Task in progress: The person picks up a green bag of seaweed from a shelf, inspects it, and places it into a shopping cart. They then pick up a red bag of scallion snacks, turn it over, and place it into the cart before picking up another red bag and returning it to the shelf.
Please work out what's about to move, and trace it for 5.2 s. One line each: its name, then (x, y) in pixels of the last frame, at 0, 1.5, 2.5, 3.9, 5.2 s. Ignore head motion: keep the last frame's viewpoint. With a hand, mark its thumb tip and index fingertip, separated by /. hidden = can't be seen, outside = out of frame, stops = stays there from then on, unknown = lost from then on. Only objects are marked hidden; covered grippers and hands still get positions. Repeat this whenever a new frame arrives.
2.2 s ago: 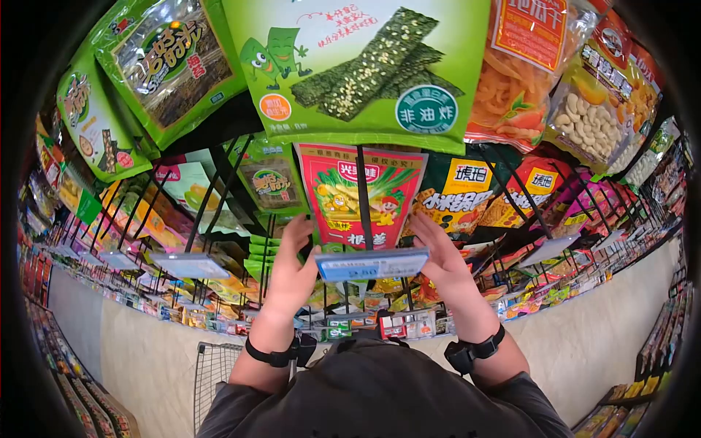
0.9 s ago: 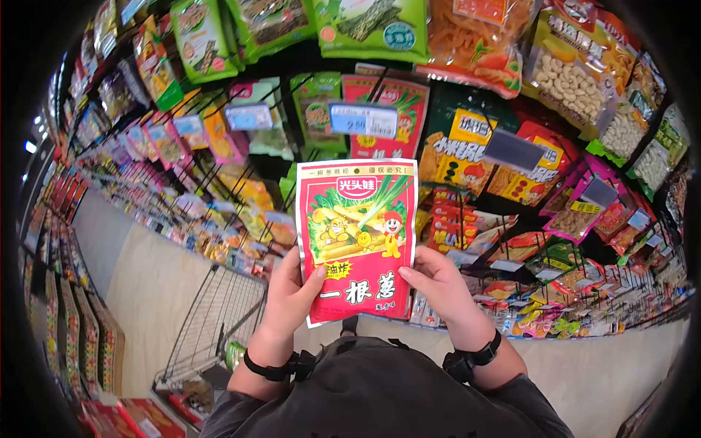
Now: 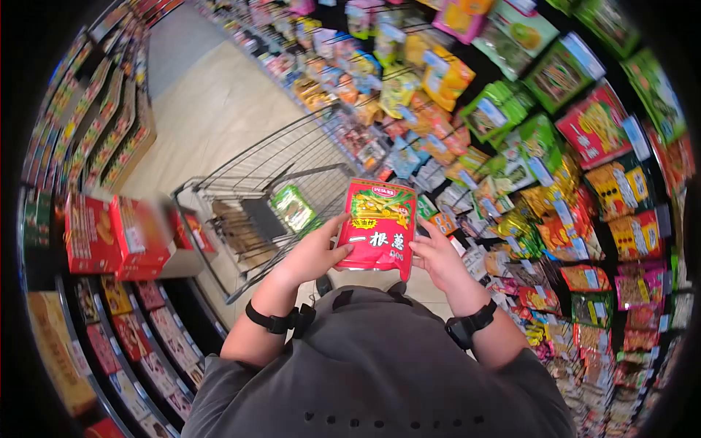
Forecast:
red scallion snack bag: (378, 228) (293, 209) stops
left hand: (352, 247)/(348, 213) (281, 229)/(285, 228) (260, 211)/(262, 210) (283, 213)/(288, 203) (530, 168)/(534, 163)
right hand: (413, 243)/(416, 221) (304, 206)/(305, 209) (315, 200)/(316, 203) (425, 263)/(422, 257) (578, 275)/(577, 261)

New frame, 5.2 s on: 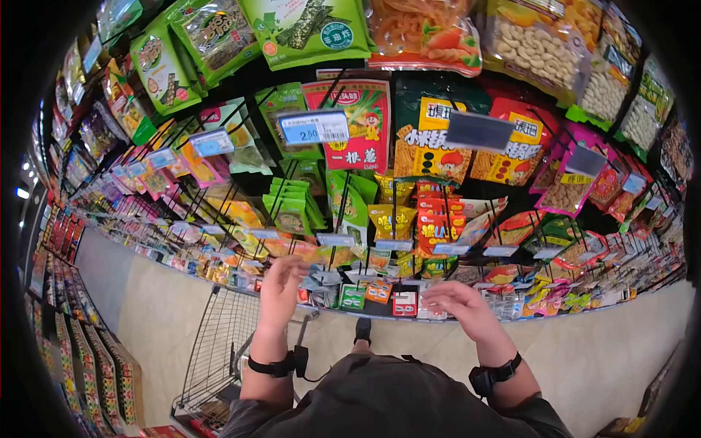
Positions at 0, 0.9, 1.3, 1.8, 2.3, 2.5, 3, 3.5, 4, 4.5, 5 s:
red scallion snack bag: (353, 124) (352, 133) (358, 139) (357, 138) (332, 175) (326, 204) (346, 333) (268, 376) (212, 409) (223, 397) (248, 381)
left hand: (299, 271)/(302, 260) (319, 163)/(317, 142) (323, 159)/(317, 140) (326, 158)/(321, 141) (287, 192)/(283, 179) (279, 230)/(272, 213) (312, 354)/(305, 331) (250, 411)/(246, 393) (208, 437)/(208, 428) (217, 417)/(218, 413) (247, 392)/(250, 392)
right hand: (443, 302)/(433, 289) (380, 172)/(382, 145) (375, 165)/(378, 151) (374, 158)/(370, 156) (365, 201)/(358, 193) (369, 236)/(359, 227) (382, 340)/(372, 336) (290, 385)/(285, 375) (217, 406)/(219, 399) (223, 389)/(227, 385) (248, 372)/(250, 375)

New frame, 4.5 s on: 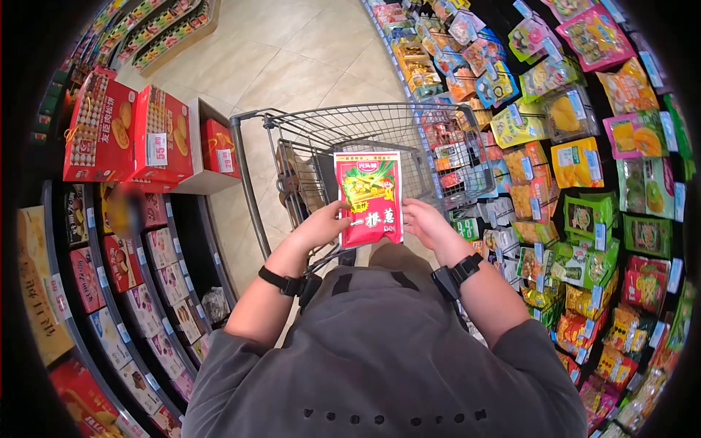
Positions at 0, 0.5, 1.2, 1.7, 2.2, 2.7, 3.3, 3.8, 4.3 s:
red scallion snack bag: (369, 198) (370, 194) (365, 187) stops
left hand: (351, 220)/(348, 210) (365, 202)/(360, 202) (362, 197)/(357, 199) (341, 193)/(340, 187) (336, 211)/(338, 204) (431, 233)/(435, 226) (543, 305)/(547, 300) (589, 310)/(593, 306) (630, 280)/(638, 268)
right hand: (405, 207)/(399, 200) (392, 193)/(387, 194) (399, 197)/(396, 197) (433, 188)/(426, 188) (470, 262)/(463, 256) (498, 323)/(494, 315) (536, 387)/(537, 378) (576, 381)/(583, 368) (622, 327)/(631, 317)

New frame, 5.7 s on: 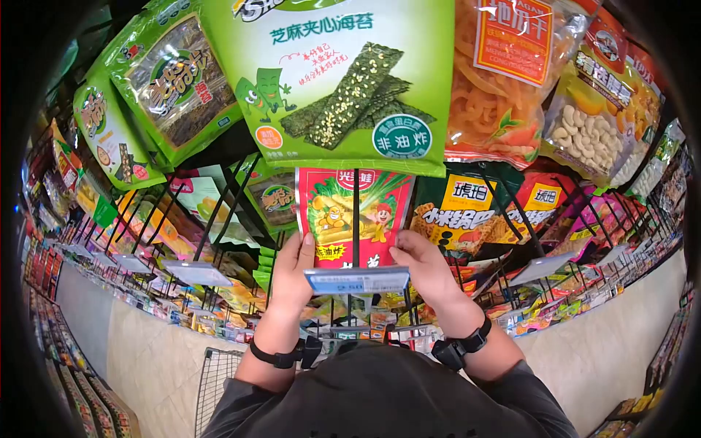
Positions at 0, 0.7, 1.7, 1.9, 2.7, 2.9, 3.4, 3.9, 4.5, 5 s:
red scallion snack bag: (259, 429) (259, 429) (259, 429) (259, 429) (259, 429) (259, 429) (260, 430) (269, 429) (241, 435) outside
red scallion snack bag: (354, 220) (365, 360) outside outside (256, 405) (262, 398) (262, 395) stops
left hand: (310, 236)/(321, 233) (319, 402)/(329, 383) outside outside (254, 423)/(256, 419) (261, 415)/(264, 412) (260, 429)/(262, 427) (271, 437)/(272, 437) outside outside
right hand: (392, 252)/(386, 241) (431, 377)/(415, 365) outside outside (246, 401)/(250, 397) (253, 394)/(259, 389) (263, 406)/(267, 404) (267, 424)/(271, 424) (240, 431)/(243, 432) outside

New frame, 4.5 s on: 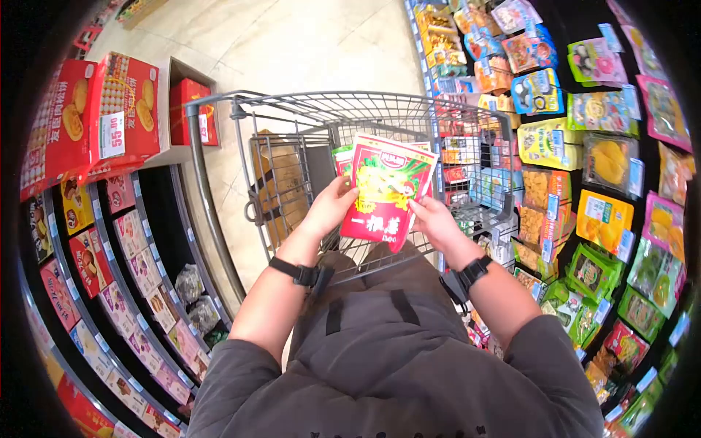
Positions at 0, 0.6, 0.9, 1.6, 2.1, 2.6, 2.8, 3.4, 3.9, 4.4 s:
red scallion snack bag: (386, 193) (428, 280) (501, 372) (539, 411) (552, 420) (592, 405) (605, 396) (606, 395) (612, 394) (613, 396)
left hand: (355, 191)/(350, 180) (384, 285)/(387, 260) (467, 380)/(489, 350) (549, 400)/(545, 397) (565, 408)/(560, 405) (607, 389)/(604, 386) (618, 379)/(615, 377) (621, 379)/(617, 375) (628, 376)/(622, 373) (628, 378)/(623, 375)
right hand: (411, 203)/(406, 205) (431, 300)/(429, 270) (495, 377)/(511, 354) (535, 416)/(534, 413) (546, 422)/(545, 420) (583, 408)/(581, 407) (593, 401)/(591, 400) (592, 399)/(590, 399) (598, 396)/(594, 397) (600, 396)/(596, 396)

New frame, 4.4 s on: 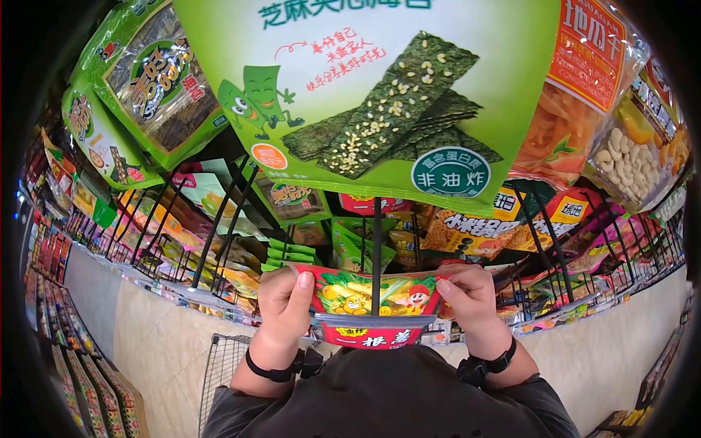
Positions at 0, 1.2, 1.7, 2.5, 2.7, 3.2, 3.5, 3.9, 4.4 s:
red scallion snack bag: (372, 303) (372, 306) (374, 299) (368, 237) (378, 238) (372, 217) (378, 192) stops
left hand: (311, 274)/(321, 283) (302, 268)/(309, 287) (301, 255)/(302, 280) (329, 257)/(320, 248) (334, 264)/(326, 233) (342, 226)/(329, 188) (338, 245)/(331, 211) (313, 338)/(314, 323) outside
right hand: (436, 283)/(439, 291) (436, 271)/(433, 280) (440, 265)/(432, 270) (438, 260)/(436, 248) (433, 267)/(432, 238) (414, 241)/(413, 205) (421, 258)/(421, 224) (462, 339)/(452, 320) (453, 404)/(447, 401)

